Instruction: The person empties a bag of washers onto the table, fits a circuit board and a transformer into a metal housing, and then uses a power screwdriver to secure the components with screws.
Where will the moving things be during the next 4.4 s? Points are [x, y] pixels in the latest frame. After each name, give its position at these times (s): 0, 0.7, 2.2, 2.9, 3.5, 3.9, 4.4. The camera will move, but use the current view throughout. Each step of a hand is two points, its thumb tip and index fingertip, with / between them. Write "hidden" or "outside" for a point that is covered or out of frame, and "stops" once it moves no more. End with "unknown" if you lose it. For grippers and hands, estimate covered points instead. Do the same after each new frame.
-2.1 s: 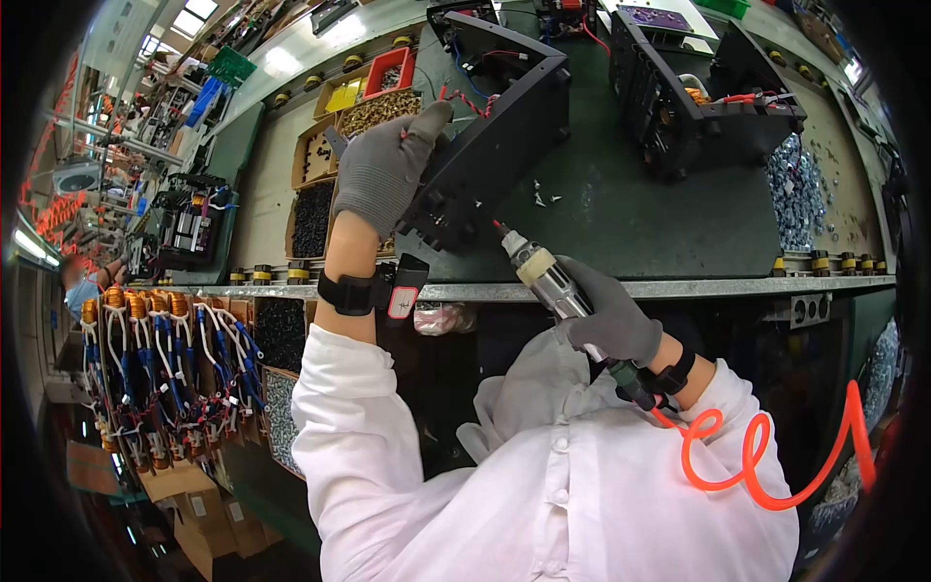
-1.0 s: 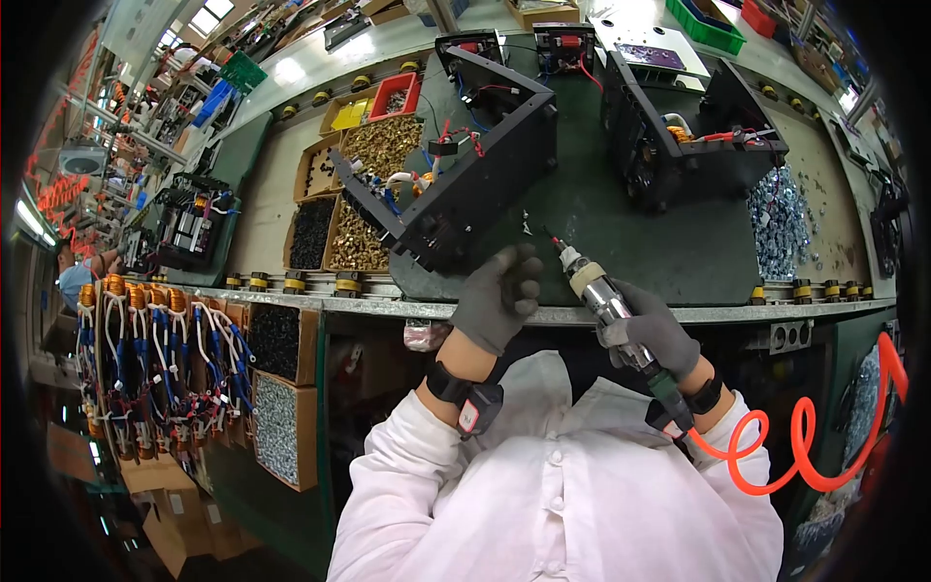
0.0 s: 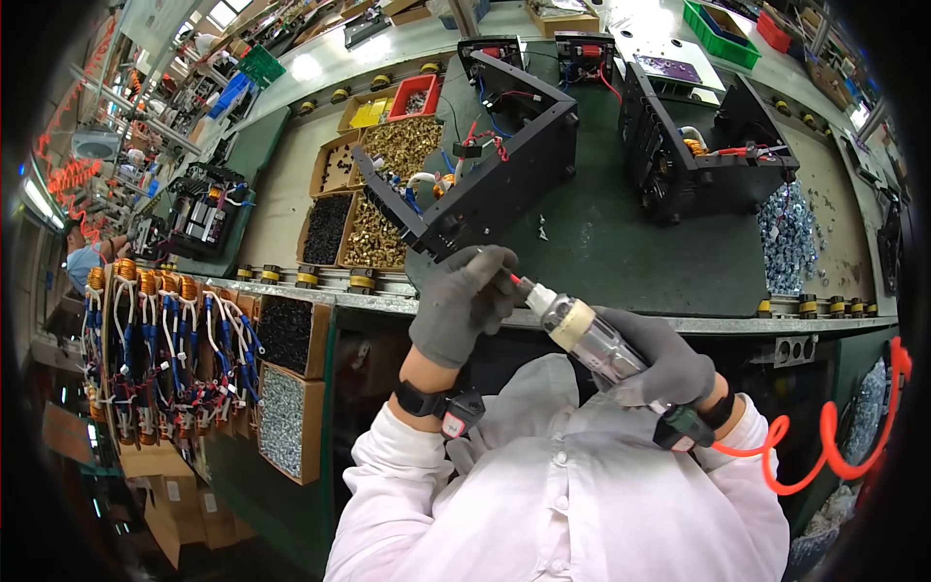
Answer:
pneumatic screwdriver: [599, 345] [570, 299] [761, 336] [762, 313] [757, 311] [747, 306] [719, 329]
black metal housing: [477, 167] [499, 163] [508, 161] stops
left hand: [481, 244]/[505, 261] [430, 163]/[432, 172] [676, 217]/[681, 215] [732, 150]/[698, 149] [732, 147]/[696, 149] [724, 151]/[691, 150] [529, 247]/[539, 230]
right hand: [622, 395]/[577, 325] [572, 340]/[545, 278] [729, 381]/[708, 309] [730, 344]/[719, 291] [726, 342]/[715, 292] [713, 329]/[706, 280] [703, 362]/[679, 307]

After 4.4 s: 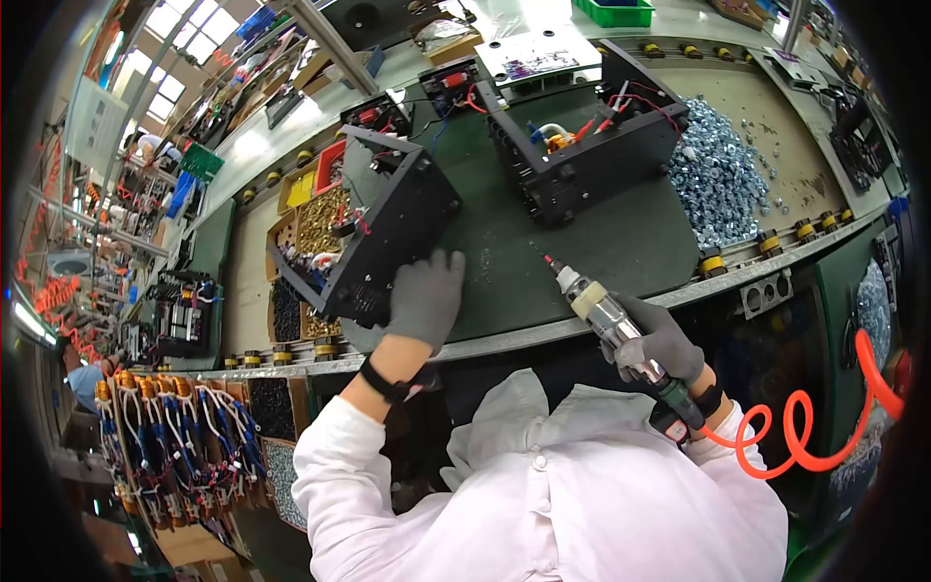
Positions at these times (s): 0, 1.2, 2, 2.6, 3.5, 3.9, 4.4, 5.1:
pneumatic screwdriver: [612, 324] [661, 321] [663, 289] [658, 273] [752, 333] [767, 340] stops
black metal housing: [585, 143] [585, 143] [595, 141] [594, 141] [602, 144] [644, 181] [630, 193] [571, 165]
left hand: [445, 285]/[449, 267] [562, 206]/[576, 203] [565, 126]/[563, 133] [564, 125]/[560, 134] [558, 114]/[549, 121] [656, 224]/[649, 219] [596, 284]/[593, 266] [438, 271]/[438, 265]
right hand: [626, 354]/[599, 302] [678, 373]/[636, 298] [669, 327]/[645, 268] [663, 305]/[638, 249] [770, 315]/[757, 322] [742, 212]/[732, 203] [711, 174]/[669, 181] [388, 327]/[363, 264]

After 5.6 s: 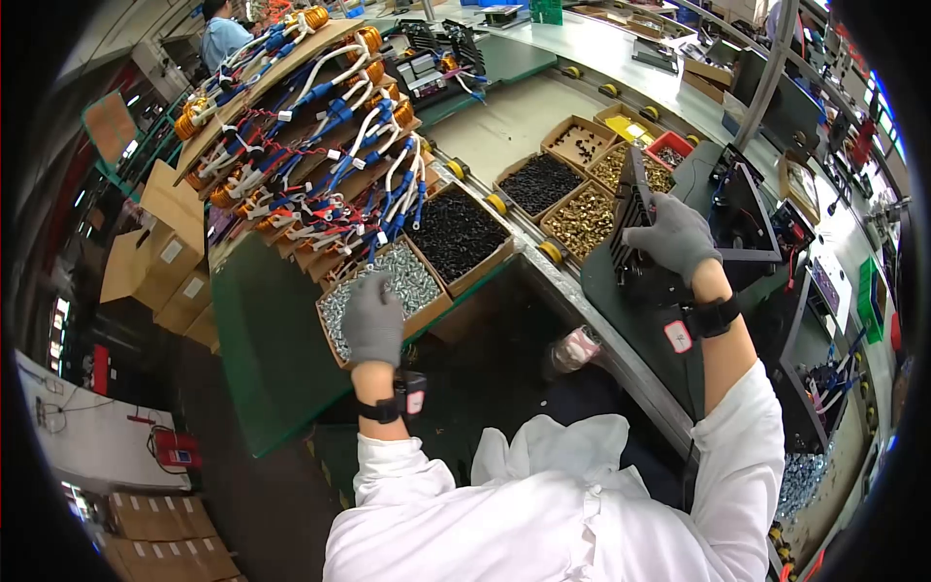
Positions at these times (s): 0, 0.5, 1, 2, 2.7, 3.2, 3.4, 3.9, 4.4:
black metal housing: [691, 226] [694, 244] [739, 316] [755, 295] [788, 311] [731, 333] [720, 347] [717, 290] [703, 272]
purple circuit board with heat sink: [739, 179] [739, 179] [739, 179] [774, 173] [733, 221] [748, 191] [729, 292] [747, 272] [747, 272]
left hand: [386, 293]/[383, 277] [602, 259]/[585, 198] [700, 326]/[683, 311] [701, 327]/[699, 303] [645, 212]/[699, 191] [749, 201]/[729, 158] [708, 309]/[718, 275] [733, 315]/[716, 273] [706, 298]/[703, 257]
right hand: [630, 235]/[653, 218] [791, 285]/[776, 268] [741, 296]/[731, 277] [790, 100]/[794, 115] [738, 264]/[752, 219] [727, 362]/[749, 335] [725, 377]/[743, 356] [730, 312]/[755, 285] [799, 234]/[790, 198]

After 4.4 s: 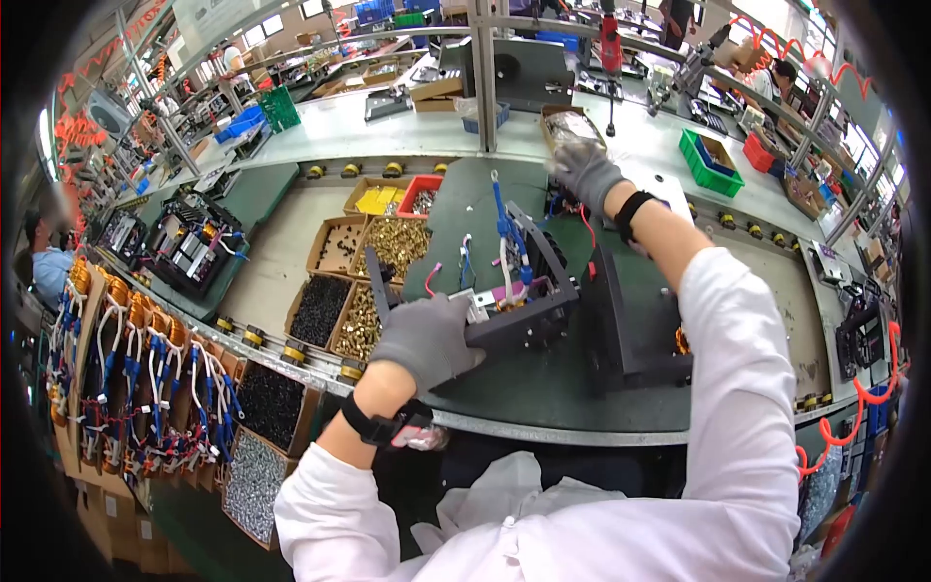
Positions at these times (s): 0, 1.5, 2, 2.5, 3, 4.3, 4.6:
pneumatic screwdriver: [740, 483] [740, 483] [740, 483] hidden hidden [688, 466] [627, 444]
black metal housing: [487, 306] [429, 307] [429, 307] [429, 307] [493, 292] [505, 290] [505, 290]
black metal housing: [637, 327] [674, 355] [676, 373] [658, 319] [662, 288] stops
purple circuit board with heat sink: [575, 192] [599, 241] [672, 329] [659, 291] stops
left hand: [479, 350]/[458, 312] [601, 308]/[569, 244] [662, 349]/[656, 310] [656, 324]/[646, 272] [504, 340]/[472, 309] [234, 395]/[238, 392] [235, 403]/[244, 393]
right hand: [579, 188]/[550, 163] [697, 336]/[683, 312] [679, 411]/[689, 393] [679, 342]/[694, 307] [698, 440]/[702, 413] [704, 480]/[684, 447] [642, 449]/[617, 445]

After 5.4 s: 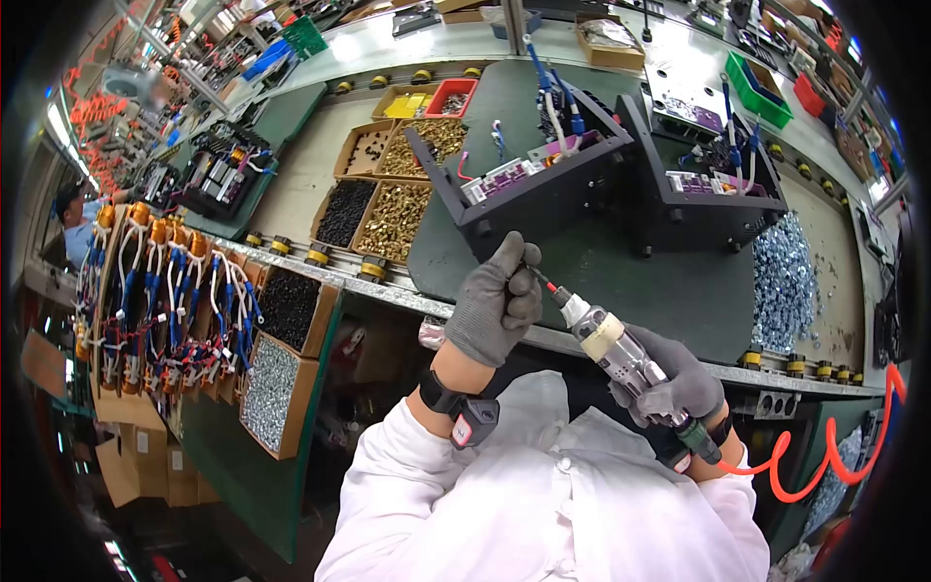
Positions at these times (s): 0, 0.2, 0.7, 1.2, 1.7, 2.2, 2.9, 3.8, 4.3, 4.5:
pneumatic screwdriver: [626, 361] [646, 355] [653, 345] [683, 337] [683, 323] [665, 304] [675, 315] [629, 371] [621, 368] [626, 330]
left hand: [506, 237]/[531, 254] [523, 230]/[549, 251] [533, 227]/[551, 245] [553, 230]/[573, 248] [529, 160]/[499, 160] [556, 153]/[505, 180] [410, 142]/[433, 129] [505, 255]/[534, 271] [521, 264]/[547, 276] [530, 278]/[551, 282]
right hand: [646, 408]/[605, 335] [651, 403]/[610, 334] [634, 401]/[617, 313] [667, 393]/[622, 314] [662, 371]/[633, 298] [643, 349]/[617, 281] [649, 356]/[618, 289] [631, 414]/[592, 342] [620, 410]/[593, 337] [621, 369]/[611, 302]

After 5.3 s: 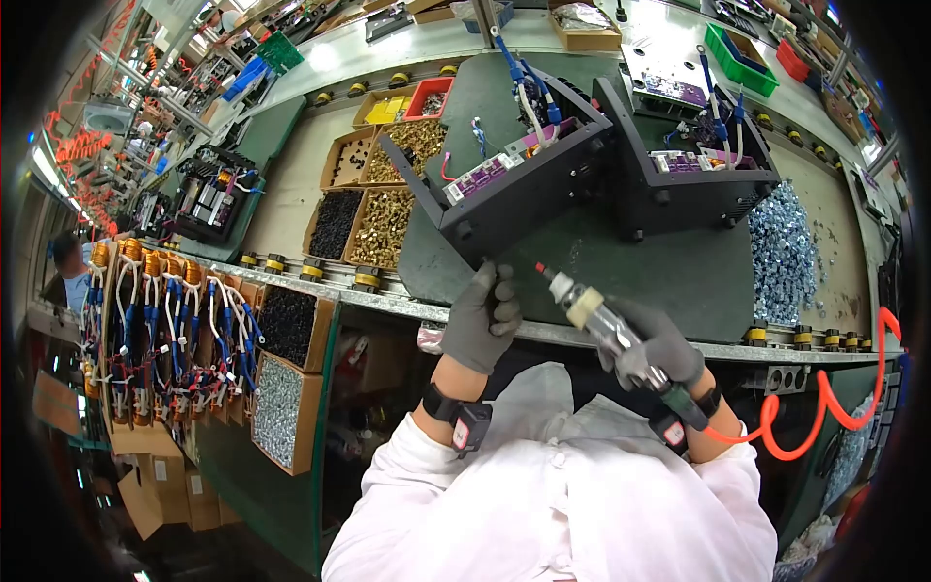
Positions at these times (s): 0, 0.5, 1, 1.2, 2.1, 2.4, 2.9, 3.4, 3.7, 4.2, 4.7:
pneumatic screwdriver: [611, 333] [585, 361] [560, 325] [570, 331] [571, 352] [569, 334] [558, 328] [604, 368] [633, 371] [682, 363] [751, 325]
left hand: [484, 267]/[504, 268] [486, 273]/[505, 283] [451, 294]/[476, 288] [442, 279]/[473, 276] [486, 274]/[502, 270] [456, 296]/[476, 290] [451, 294]/[464, 283] [500, 260]/[520, 277] [534, 250]/[557, 268] [607, 237]/[626, 248] [658, 269]/[673, 279]
right hand: [623, 359]/[596, 302] [594, 401]/[573, 318] [562, 365]/[548, 286] [578, 373]/[552, 298] [579, 383]/[563, 309] [574, 363]/[559, 298] [559, 357]/[549, 295] [614, 405]/[583, 337] [647, 409]/[612, 338] [692, 404]/[666, 328] [755, 355]/[743, 291]

